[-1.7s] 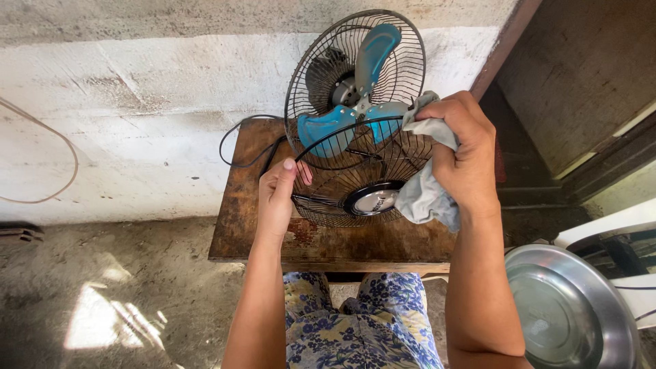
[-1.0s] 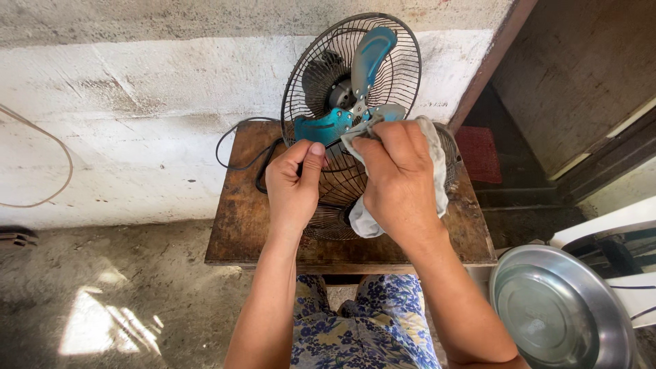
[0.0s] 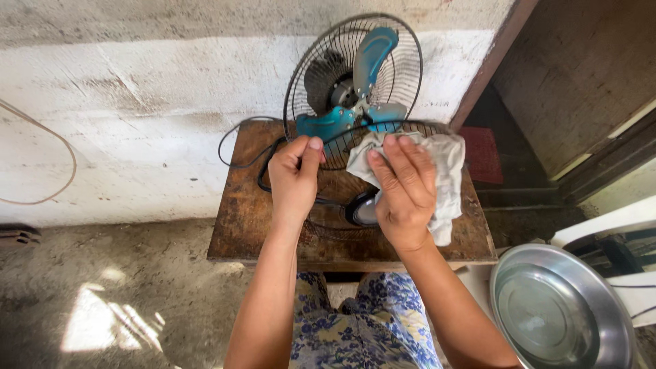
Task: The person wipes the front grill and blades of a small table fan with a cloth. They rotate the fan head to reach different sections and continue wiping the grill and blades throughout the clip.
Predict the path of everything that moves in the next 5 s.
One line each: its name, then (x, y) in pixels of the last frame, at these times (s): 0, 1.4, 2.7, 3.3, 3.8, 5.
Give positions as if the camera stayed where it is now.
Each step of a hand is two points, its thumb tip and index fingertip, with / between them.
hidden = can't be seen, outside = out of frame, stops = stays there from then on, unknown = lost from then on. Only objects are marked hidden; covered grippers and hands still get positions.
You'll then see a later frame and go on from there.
black wire front fan grille: (369, 182) (362, 181) (360, 175) (359, 177) (360, 179) (354, 170)
light gray cloth: (420, 176) (416, 169) (392, 194) (424, 172) (404, 164) (381, 199)
left hand: (315, 138)/(318, 161) (299, 137)/(306, 161) (292, 137)/(299, 160) (304, 144)/(307, 166) (300, 145)/(303, 168) (283, 138)/(290, 161)
right hand: (380, 169)/(370, 154) (387, 165)/(377, 151) (408, 195)/(388, 176) (365, 147)/(350, 137) (429, 141)/(408, 123) (383, 199)/(368, 182)

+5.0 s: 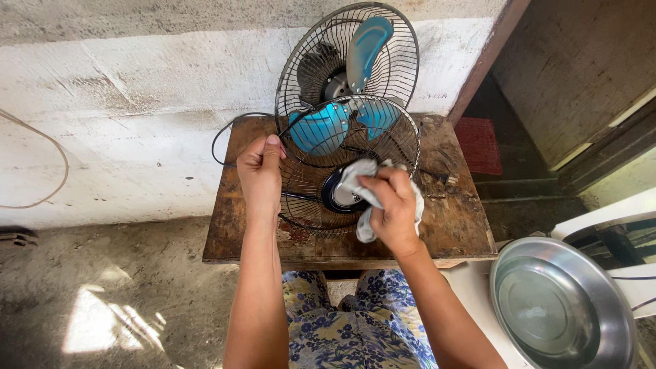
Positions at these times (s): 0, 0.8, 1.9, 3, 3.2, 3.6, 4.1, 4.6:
black wire front fan grille: (348, 166) (353, 173) (357, 180) (356, 178) (353, 177) (361, 178) (351, 178) (359, 174)
light gray cloth: (377, 195) (420, 163) (411, 159) (428, 162) (381, 153) (432, 165) (373, 148) (391, 158)
left hand: (275, 136)/(283, 158) (273, 148)/(284, 169) (332, 136)/(338, 128) (312, 136)/(320, 128) (314, 141)/(325, 130) (316, 134)/(325, 131) (303, 137)/(311, 132) (318, 132)/(323, 130)
right hand: (379, 194)/(363, 178) (425, 130)/(412, 115) (386, 135)/(365, 125) (378, 143)/(361, 123) (330, 152)/(312, 139) (452, 136)/(435, 116) (325, 154)/(320, 137) (403, 121)/(400, 109)

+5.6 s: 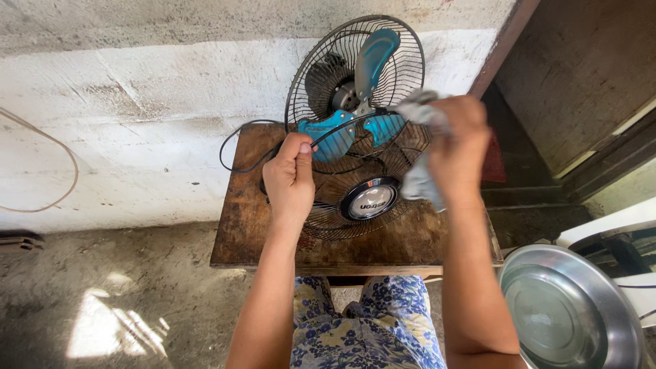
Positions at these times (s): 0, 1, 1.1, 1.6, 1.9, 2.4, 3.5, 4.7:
light gray cloth: (422, 152) (387, 189) (389, 187) (386, 194) (366, 221) (372, 214) (376, 192) (439, 161)
left hand: (303, 143)/(308, 148) (298, 135)/(306, 138) (299, 135)/(307, 138) (304, 136)/(311, 137) (299, 136)/(308, 136) (310, 135)/(315, 135) (307, 137)/(314, 137) (309, 141)/(316, 145)
right hand: (442, 119)/(422, 106) (371, 190)/(355, 179) (401, 187)/(388, 174) (369, 195)/(360, 176) (352, 229)/(336, 215) (344, 234)/(330, 217) (361, 191)/(357, 179) (373, 105)/(379, 100)

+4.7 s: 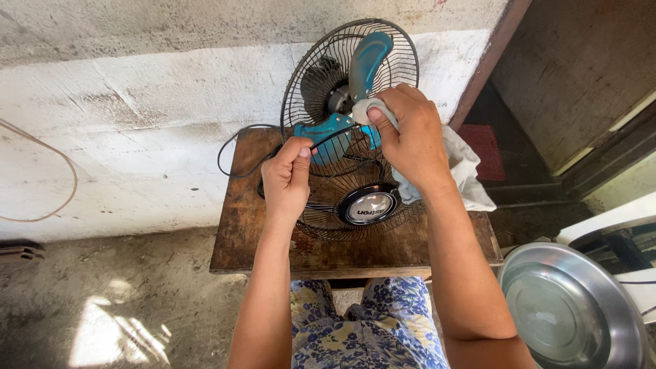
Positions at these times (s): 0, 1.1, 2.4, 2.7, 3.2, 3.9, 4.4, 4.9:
light gray cloth: (436, 162) (421, 163) (420, 156) (416, 172) (430, 174) (441, 164) (442, 170) (428, 164)
left hand: (306, 145)/(314, 148) (288, 146)/(300, 148) (339, 130)/(337, 145) (342, 131)/(339, 145) (336, 129)/(343, 134) (324, 125)/(325, 139) (332, 128)/(334, 139) (339, 128)/(340, 141)
right hand: (369, 108)/(375, 102) (426, 146)/(420, 131) (420, 154)/(406, 130) (419, 157)/(408, 136) (391, 157)/(370, 136) (459, 151)/(448, 131) (456, 147)/(442, 127) (379, 152)/(358, 135)

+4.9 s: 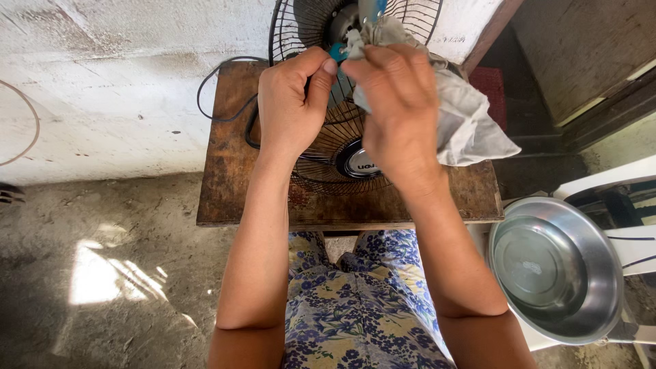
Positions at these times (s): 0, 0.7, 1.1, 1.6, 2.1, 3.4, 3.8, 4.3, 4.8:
black wire front fan grille: (361, 128) (360, 126) (359, 127) (360, 126) (359, 109) (367, 122) (364, 116) (363, 115) (361, 112)
light gray cloth: (441, 108) (404, 139) (406, 117) (423, 103) (428, 118) (428, 110) (445, 126) (425, 150) (383, 156)
left hand: (332, 59)/(333, 78) (333, 58)/(332, 77) (335, 60)/(330, 80) (330, 56)/(332, 75) (298, 39)/(305, 53) (318, 57)/(321, 75) (299, 58)/(303, 78) stops
right hand: (381, 92)/(356, 68) (402, 113)/(359, 107) (385, 123)/(361, 108) (384, 89)/(355, 56) (436, 123)/(422, 101) (395, 88)/(364, 56) (461, 118)/(457, 87) (400, 164)/(391, 142) (365, 169)/(357, 146)

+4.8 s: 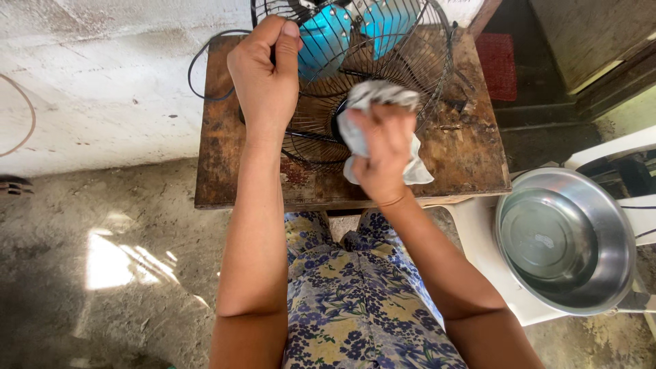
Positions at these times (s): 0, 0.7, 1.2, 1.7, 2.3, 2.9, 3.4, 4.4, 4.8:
black wire front fan grille: (359, 80) (370, 98) (362, 97) (368, 87) (365, 84) (358, 96) stops
light gray cloth: (384, 128) (422, 60) (443, 76) (394, 102) (408, 129) (407, 84) (411, 54) (406, 63) (430, 77)
left hand: (288, 26)/(296, 45) (317, 33)/(317, 52) (321, 32)/(319, 51) (312, 32)/(319, 38) (301, 28)/(308, 35) (295, 39)/(301, 42) (291, 39)/(300, 44) (283, 50)/(292, 57) (274, 50)/(285, 60)
right hand: (367, 143)/(356, 118) (370, 66)/(343, 30) (411, 66)/(389, 23) (352, 117)/(331, 104) (361, 141)/(349, 136) (365, 108)/(348, 101) (418, 29)/outside (333, 57)/(326, 26) (447, 24)/(447, 23)

